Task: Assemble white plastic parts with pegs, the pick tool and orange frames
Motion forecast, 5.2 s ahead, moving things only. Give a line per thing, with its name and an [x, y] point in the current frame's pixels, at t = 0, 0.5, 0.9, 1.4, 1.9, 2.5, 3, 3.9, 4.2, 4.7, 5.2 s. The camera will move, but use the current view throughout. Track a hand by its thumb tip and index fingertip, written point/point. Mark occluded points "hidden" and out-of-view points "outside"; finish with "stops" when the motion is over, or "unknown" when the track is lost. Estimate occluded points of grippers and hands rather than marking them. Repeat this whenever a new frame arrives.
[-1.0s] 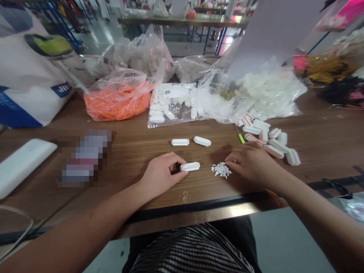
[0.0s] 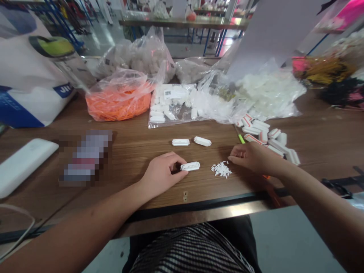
right hand: [231, 158]/[234, 162] [210, 160]/[212, 165] [199, 161]/[201, 165] [200, 164]/[200, 169] [209, 159]/[209, 167] [216, 163]/[219, 168] [217, 160]/[218, 166] [217, 151]/[217, 156] [216, 152]/[217, 158] [199, 162]/[200, 167] [193, 164]/[195, 168]

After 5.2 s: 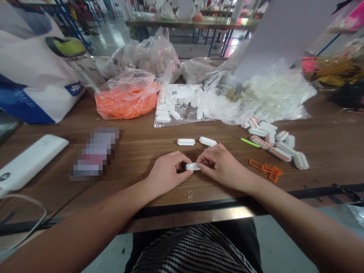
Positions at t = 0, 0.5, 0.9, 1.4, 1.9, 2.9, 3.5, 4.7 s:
right hand: [199, 164]/[200, 167] [198, 168]/[200, 172] [227, 155]/[227, 161] [228, 158]/[228, 164] [205, 163]/[206, 167] unknown

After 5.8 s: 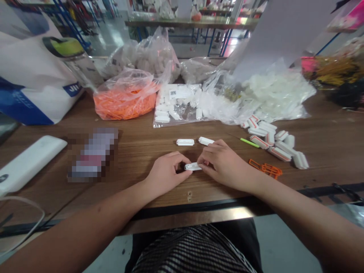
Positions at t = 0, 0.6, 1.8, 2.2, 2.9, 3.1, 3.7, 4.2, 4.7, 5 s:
right hand: [200, 163]/[202, 168] [207, 168]/[199, 167] [230, 160]/[232, 166] [229, 160]/[227, 165] [231, 158]/[231, 161] [230, 158]/[229, 162] [202, 162]/[203, 166] [201, 163]/[202, 168] [204, 169]/[200, 172] [214, 160]/[210, 165]

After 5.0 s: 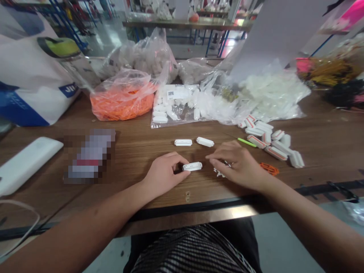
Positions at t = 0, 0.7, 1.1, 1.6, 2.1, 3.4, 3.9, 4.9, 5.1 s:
right hand: [212, 160]/[208, 165] [221, 162]/[223, 168] [202, 163]/[204, 167] [201, 164]/[203, 169] [216, 156]/[213, 160] [201, 163]/[204, 167] [202, 165]/[204, 168] [236, 163]/[234, 166] [236, 164]/[236, 168]

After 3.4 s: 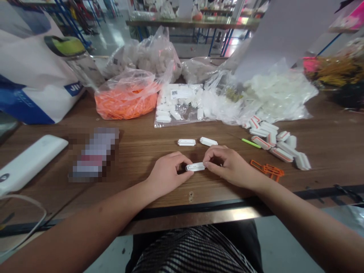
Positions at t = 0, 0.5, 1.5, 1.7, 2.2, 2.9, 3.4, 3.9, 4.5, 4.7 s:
right hand: [204, 163]/[207, 168] [205, 165]/[207, 168] [239, 163]/[238, 167] [239, 165]/[240, 169] [206, 164]/[208, 168] [203, 167]/[204, 170] [206, 168]/[202, 170] [210, 166]/[202, 165] [242, 140]/[240, 141] [240, 139]/[238, 140]

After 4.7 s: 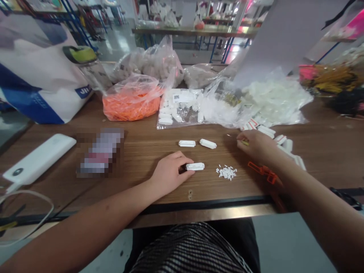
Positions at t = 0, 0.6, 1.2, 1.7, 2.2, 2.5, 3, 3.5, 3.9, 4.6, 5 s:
green-handled pick tool: [245, 142] [210, 141] [235, 135] [227, 154] [224, 157] [223, 157] [226, 163] [222, 160] [223, 161] [219, 164] [218, 165]
right hand: [238, 142]/[237, 142] [216, 143]/[212, 137] [218, 137]/[216, 147] [211, 145]/[207, 160] [207, 148]/[206, 164] [204, 146]/[203, 163] [208, 152]/[203, 168] [204, 149]/[202, 166] [205, 151]/[202, 167] [202, 155]/[200, 171] [201, 156]/[200, 172]

